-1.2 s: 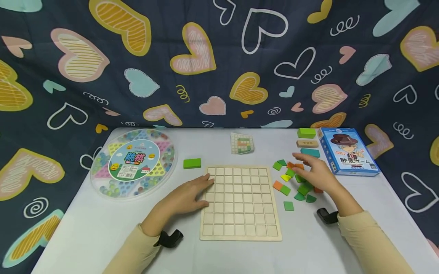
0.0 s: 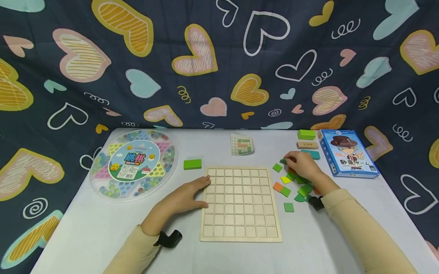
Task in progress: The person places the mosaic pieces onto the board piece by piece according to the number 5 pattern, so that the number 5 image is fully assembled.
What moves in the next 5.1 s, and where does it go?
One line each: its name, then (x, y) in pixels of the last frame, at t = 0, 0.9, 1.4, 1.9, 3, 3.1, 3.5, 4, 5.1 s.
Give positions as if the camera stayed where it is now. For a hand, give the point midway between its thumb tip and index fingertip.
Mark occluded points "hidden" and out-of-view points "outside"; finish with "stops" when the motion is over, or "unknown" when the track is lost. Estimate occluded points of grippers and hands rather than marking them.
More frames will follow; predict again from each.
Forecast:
dark green quarter-circle tile: (283, 161) (244, 175) (230, 180) stops
orange square tile: (300, 168) (300, 168) (300, 168) (300, 168) (300, 168) (300, 168) (300, 168) (300, 168) (248, 184)
right hand: (282, 159) (243, 174) (227, 180) (225, 180) (290, 166) (295, 165) (300, 165) (298, 169) (246, 184)

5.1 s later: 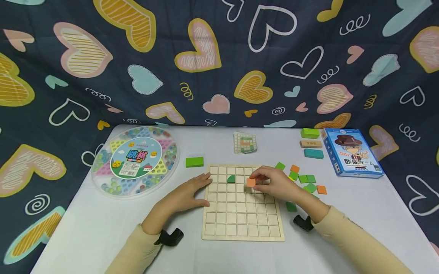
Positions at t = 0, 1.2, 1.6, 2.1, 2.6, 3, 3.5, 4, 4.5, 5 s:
orange square tile: (250, 183) (231, 188) stops
orange square tile: (295, 169) (295, 169) (295, 169) (295, 169) (295, 169) (295, 169) (294, 168) (291, 164) (264, 179) (236, 193)
right hand: (249, 184) (229, 190) (241, 184) (280, 169) (294, 165) (292, 166) (292, 168) (290, 164) (263, 180) (235, 195)

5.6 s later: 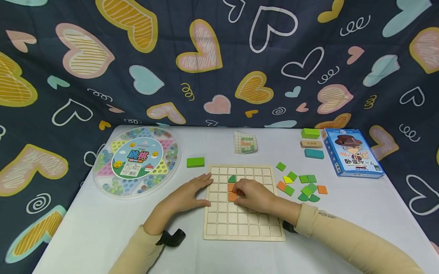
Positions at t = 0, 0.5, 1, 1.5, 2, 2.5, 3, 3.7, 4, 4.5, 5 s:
orange square tile: (281, 186) (281, 186) (281, 186) (281, 186) (281, 186) (274, 185) (248, 197) (242, 197) stops
right hand: (231, 199) (238, 195) (272, 185) (277, 186) (279, 186) (272, 186) (246, 198) (240, 197) (256, 193) (304, 183) (321, 187)

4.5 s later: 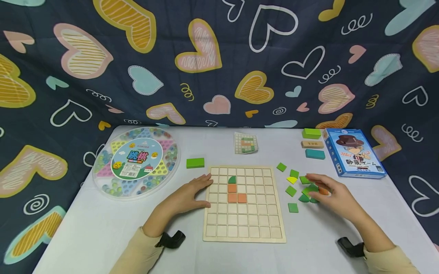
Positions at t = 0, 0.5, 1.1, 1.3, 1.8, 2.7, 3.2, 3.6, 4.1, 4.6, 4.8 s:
orange square tile: (323, 190) (323, 190) (323, 190) (316, 188) (278, 194) (254, 198) stops
right hand: (305, 184) (322, 188) (320, 190) (314, 189) (275, 194) (250, 199) (249, 199) (263, 182) (281, 166) stops

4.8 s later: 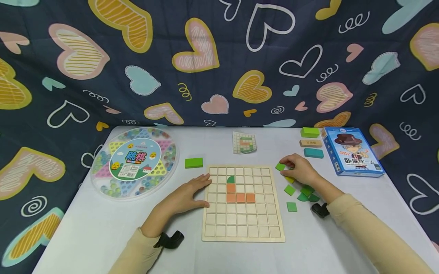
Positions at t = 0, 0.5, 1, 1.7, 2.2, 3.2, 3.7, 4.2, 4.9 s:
green square tile: (280, 167) (274, 167) (252, 176) (240, 179) stops
green square tile: (311, 178) (311, 178) (311, 178) (311, 178) (311, 178) (311, 178) (311, 178) (309, 170) (268, 176)
right hand: (278, 167) (272, 168) (250, 176) (237, 180) (239, 179) (306, 173) (309, 177) (308, 171) (267, 177)

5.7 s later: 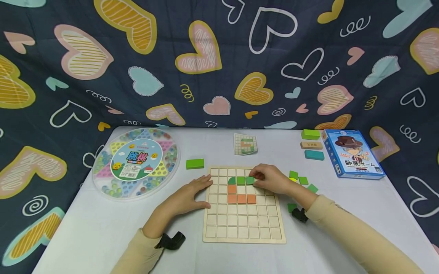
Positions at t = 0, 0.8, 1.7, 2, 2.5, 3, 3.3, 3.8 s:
green square tile: (294, 175) (294, 175) (294, 175) (294, 175) (293, 173) (271, 174) (262, 180) (259, 181)
right hand: (249, 180) (250, 179) (292, 172) (291, 173) (291, 173) (270, 174) (259, 179) (261, 176)

